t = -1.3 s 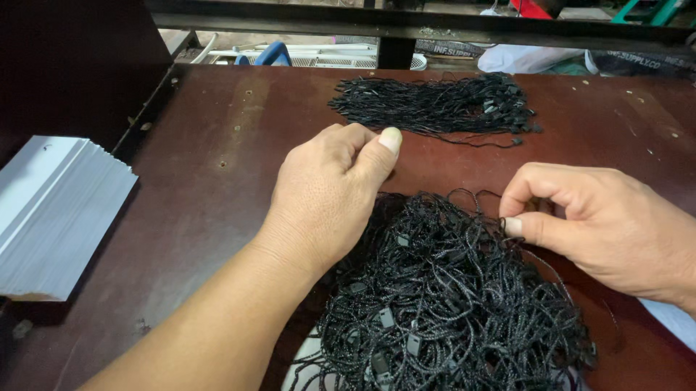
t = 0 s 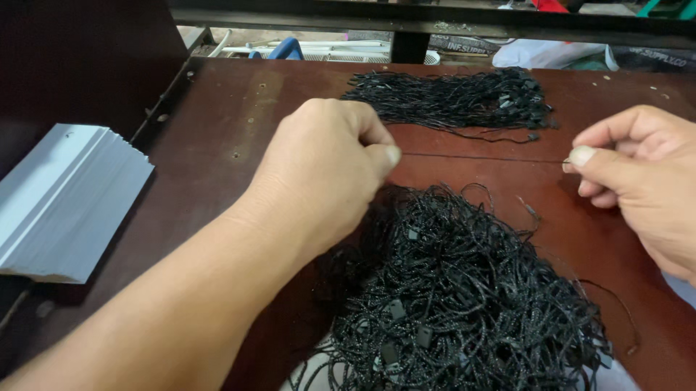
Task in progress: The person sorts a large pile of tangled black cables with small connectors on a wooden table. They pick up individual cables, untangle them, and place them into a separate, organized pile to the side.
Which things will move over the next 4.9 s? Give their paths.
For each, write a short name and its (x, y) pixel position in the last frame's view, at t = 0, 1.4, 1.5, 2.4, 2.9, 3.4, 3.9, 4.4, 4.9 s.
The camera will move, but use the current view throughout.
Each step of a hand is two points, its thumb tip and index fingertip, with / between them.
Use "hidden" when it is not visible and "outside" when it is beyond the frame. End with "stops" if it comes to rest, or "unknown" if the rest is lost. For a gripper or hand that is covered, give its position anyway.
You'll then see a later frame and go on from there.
black cable with small connector: (481, 159) (460, 149) (460, 149) (462, 129) (445, 131) stops
left hand: (384, 152)/(390, 174) (420, 178)/(371, 167) (425, 174)/(386, 128) (459, 171)/(401, 125) (426, 130)/(407, 107) (418, 173)/(411, 180) (442, 195)/(444, 204) (440, 217)/(440, 216) (423, 167)/(423, 179)
right hand: (574, 150)/(584, 144) (547, 174)/(542, 155) (547, 174)/(542, 154) (512, 166)/(524, 132) (507, 178)/(487, 133) (519, 211)/(504, 218) (504, 235)/(485, 226) (518, 241)/(515, 244) (521, 245)/(523, 240)

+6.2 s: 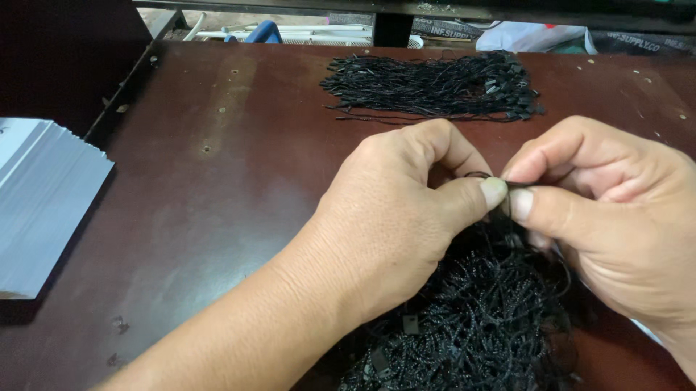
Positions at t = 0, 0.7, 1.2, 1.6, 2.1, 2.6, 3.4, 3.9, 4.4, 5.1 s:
black cable with small connector: (505, 187) (485, 183) (495, 184) (519, 187) (545, 167) (477, 120) (422, 150) (431, 152) (435, 136) (434, 112)
left hand: (498, 189)/(483, 201) (479, 153)/(465, 197) (486, 168)/(457, 222) (478, 133)/(451, 150) (529, 197)/(500, 231) (398, 85)/(368, 117) (315, 138)/(317, 148) (295, 128)/(312, 121) (362, 153)/(342, 169) (400, 144)/(365, 113)
right hand: (506, 200)/(514, 179) (513, 192)/(533, 161) (510, 176)/(521, 171) (534, 166)/(528, 158) (565, 133)/(558, 128) (570, 139)/(571, 122) (528, 153)/(525, 162) (561, 147)/(538, 137) (523, 173)/(520, 148) (488, 147)/(503, 111)

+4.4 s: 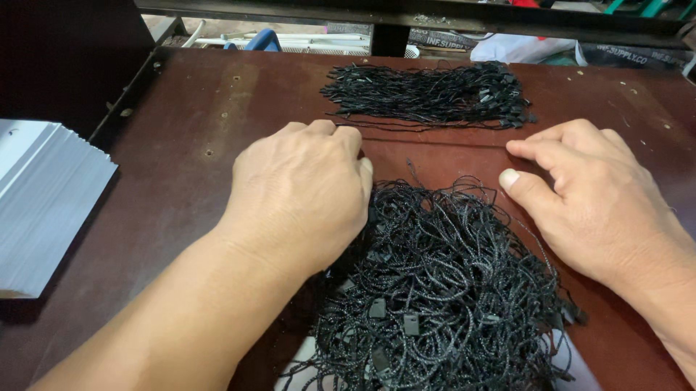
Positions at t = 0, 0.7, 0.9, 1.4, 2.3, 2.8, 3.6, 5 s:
black cable with small connector: (431, 141) (430, 119) (429, 119) hidden hidden hidden hidden hidden
black cable with small connector: hidden hidden hidden hidden (487, 197) (498, 201) (487, 204) (506, 181)
left hand: (360, 156)/(341, 172) (397, 148)/(363, 119) (395, 146)/(363, 121) (322, 149)/(339, 129) (372, 181)/(373, 197) (366, 181)/(373, 195) (465, 205)/(469, 160) (494, 196)/(497, 217)
right hand: (514, 177)/(511, 153) (481, 152)/(495, 119) (479, 152)/(503, 114) (541, 156)/(524, 141) (500, 193)/(506, 209) (507, 188)/(506, 199) (501, 198)/(504, 207) (527, 149)/(533, 133)

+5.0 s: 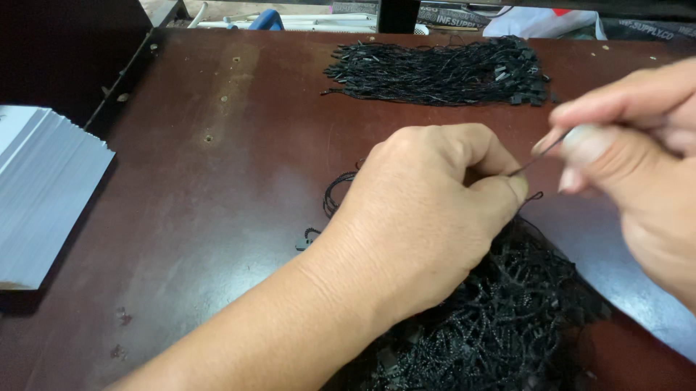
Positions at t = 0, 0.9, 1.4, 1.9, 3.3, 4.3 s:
black cable with small connector: (527, 165) (461, 136) (451, 119) (450, 113) hidden hidden
left hand: (517, 181)/(518, 205) (363, 139)/(360, 159) (353, 117)/(358, 124) (356, 108)/(351, 117) (364, 122)/(371, 129) (425, 168)/(421, 173)
right hand: (551, 130)/(558, 112) (573, 123)/(563, 120) (552, 117)/(552, 126) (550, 111)/(554, 122) (502, 143)/(495, 140) (489, 179)/(491, 193)

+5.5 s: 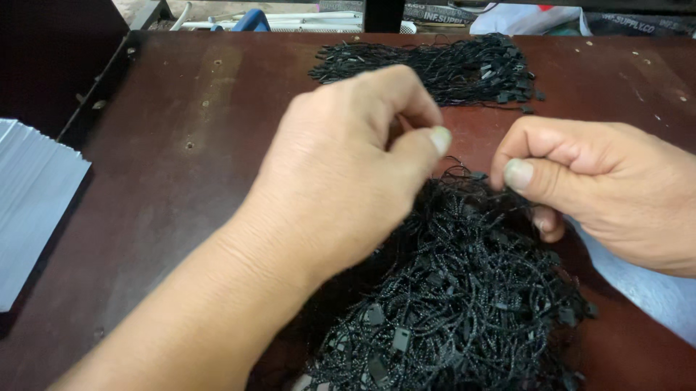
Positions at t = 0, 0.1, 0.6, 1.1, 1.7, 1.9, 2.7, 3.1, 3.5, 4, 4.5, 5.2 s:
black cable with small connector: (489, 190) (499, 187) (494, 180) (502, 166) (517, 163) (493, 180) (519, 185) (524, 151) (513, 130) (451, 147) (502, 118) (431, 121)
left hand: (436, 134)/(433, 147) (454, 147)/(446, 158) (480, 158)/(472, 143) (495, 164)/(482, 189) (543, 174)/(513, 151) (526, 199)/(531, 154) (508, 181)/(470, 196) (514, 130)/(491, 152) (507, 98)/(464, 151) (470, 106)/(433, 145) (473, 96)/(441, 143) (330, 110)/(348, 115)
right hand: (502, 169)/(496, 191) (505, 150)/(506, 182) (505, 173)/(495, 167) (507, 139)/(501, 124) (528, 154)/(509, 153) (515, 174)/(498, 158) (547, 180)/(514, 180) (532, 164)/(510, 164) (541, 150)/(515, 152) (521, 168)/(502, 158) (569, 113)/(539, 108) (526, 125)/(516, 123)

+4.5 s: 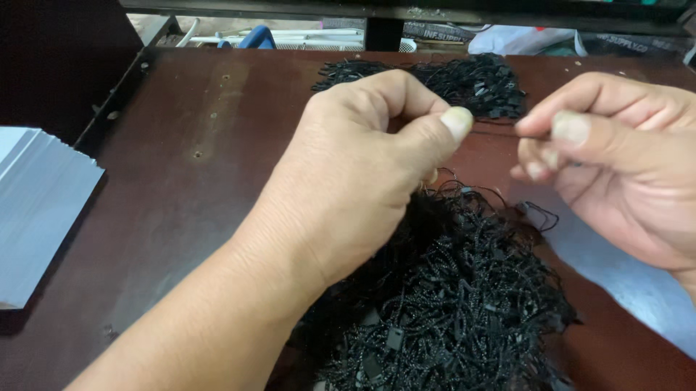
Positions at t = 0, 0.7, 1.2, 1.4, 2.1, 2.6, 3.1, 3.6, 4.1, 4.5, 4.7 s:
black cable with small connector: (492, 134) (428, 135) (425, 142) (422, 143) (438, 143) (422, 115) hidden hidden hidden hidden hidden
black cable with small connector: (542, 217) (542, 217) (542, 217) (542, 217) (542, 217) (542, 217) (542, 217) (515, 215) (524, 198) (540, 170) (546, 192)
left hand: (464, 114)/(435, 155) (334, 123)/(351, 128) (323, 122)/(329, 136) (324, 122)/(328, 137) (377, 137)/(346, 138) (376, 124)/(340, 114) (359, 117)/(321, 87) (340, 105)/(314, 91) (345, 107)/(335, 86) (560, 195)/(539, 133) (536, 194)/(528, 196)
right hand: (553, 129)/(527, 125) (518, 140)/(509, 137) (519, 139)/(509, 144) (516, 138)/(509, 145) (535, 159)/(509, 147) (505, 146)/(508, 117) (532, 148)/(526, 119) (523, 225)/(511, 218) (529, 176)/(525, 179) (516, 141)/(555, 133) (525, 131)/(540, 111)

